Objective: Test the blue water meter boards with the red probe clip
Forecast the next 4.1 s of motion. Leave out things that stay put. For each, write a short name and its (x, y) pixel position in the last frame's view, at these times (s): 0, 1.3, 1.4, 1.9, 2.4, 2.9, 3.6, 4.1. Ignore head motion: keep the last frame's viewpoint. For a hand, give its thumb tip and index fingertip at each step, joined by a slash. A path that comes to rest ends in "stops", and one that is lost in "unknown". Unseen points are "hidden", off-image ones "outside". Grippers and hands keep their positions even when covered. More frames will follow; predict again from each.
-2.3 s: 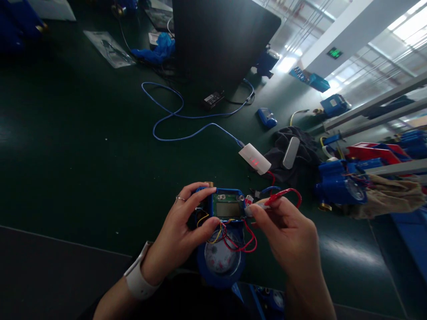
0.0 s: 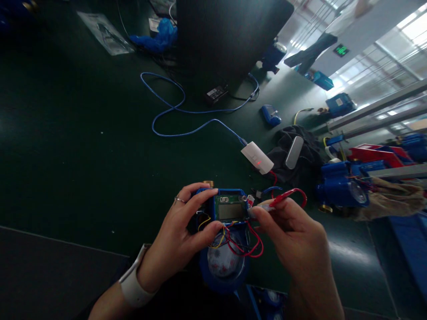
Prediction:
blue water meter: (224, 237) (222, 236) (223, 236) (228, 245) (222, 238) stops
red probe clip with cable: (264, 207) (279, 210) (284, 214) (298, 230) (274, 210) (268, 209) (265, 207) (265, 206)
left hand: (218, 219)/(218, 193) (216, 219)/(216, 188) (217, 218)/(217, 189) (259, 232)/(258, 250) (147, 195)/(150, 204) (216, 223)/(217, 187) (215, 221)/(219, 192) (215, 222)/(219, 193)
right hand: (253, 210)/(257, 214) (278, 207)/(274, 209) (285, 207)/(277, 208) (326, 219)/(297, 222) (263, 211)/(264, 214) (256, 212)/(260, 217) (253, 209)/(258, 214) (253, 209)/(257, 215)

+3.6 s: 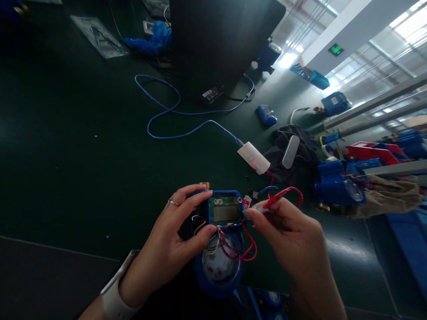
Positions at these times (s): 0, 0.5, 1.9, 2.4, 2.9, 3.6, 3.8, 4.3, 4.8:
right hand: (247, 210)/(253, 216) (248, 211)/(252, 216) (246, 210)/(250, 213) (248, 211)/(253, 215) (258, 206)/(258, 212) (252, 211)/(255, 214) (250, 211)/(254, 214) stops

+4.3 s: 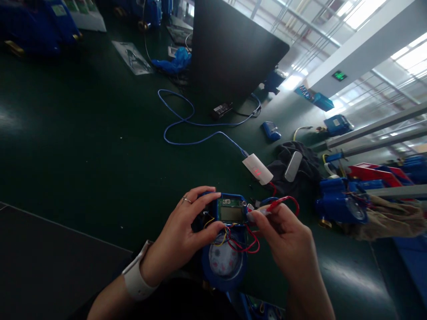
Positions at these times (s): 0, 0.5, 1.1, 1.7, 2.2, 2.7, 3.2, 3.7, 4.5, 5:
red probe clip with cable: (262, 211) (264, 209) (260, 209) (271, 208) (272, 212) (262, 211) stops
left hand: (220, 222)/(222, 197) (219, 221)/(221, 197) (214, 217)/(218, 197) (212, 215)/(215, 196) (221, 222)/(215, 195) (222, 224)/(218, 197) (222, 226)/(218, 198) stops
right hand: (253, 213)/(256, 217) (252, 212)/(254, 219) (251, 209)/(252, 216) (269, 210)/(258, 209) (270, 215)/(263, 211) (257, 214)/(254, 215) (256, 216)/(254, 216) (253, 218)/(253, 218) (253, 217)/(255, 219) (251, 216)/(252, 216)

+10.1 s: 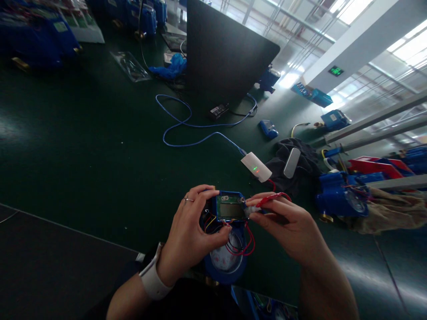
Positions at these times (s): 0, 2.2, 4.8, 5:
blue water meter: (227, 235) (79, 103) hidden hidden
red probe clip with cable: (256, 206) hidden (246, 285) (246, 285)
left hand: (224, 224)/(220, 195) (16, 61)/(30, 70) unknown

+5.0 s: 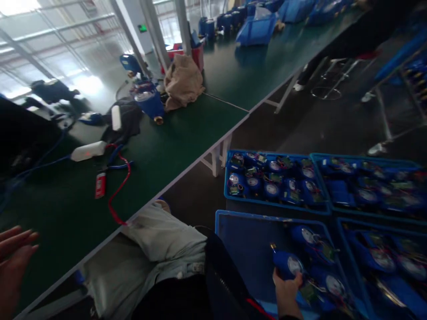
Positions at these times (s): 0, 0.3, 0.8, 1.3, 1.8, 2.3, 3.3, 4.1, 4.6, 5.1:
blue water meter: hidden hidden (122, 192) (8, 243) outside outside outside outside outside outside
blue-handled cutting pliers: (116, 164) (116, 164) (116, 164) (116, 164) (116, 164) (116, 164) (120, 166) (106, 131) (50, 188) (66, 202)

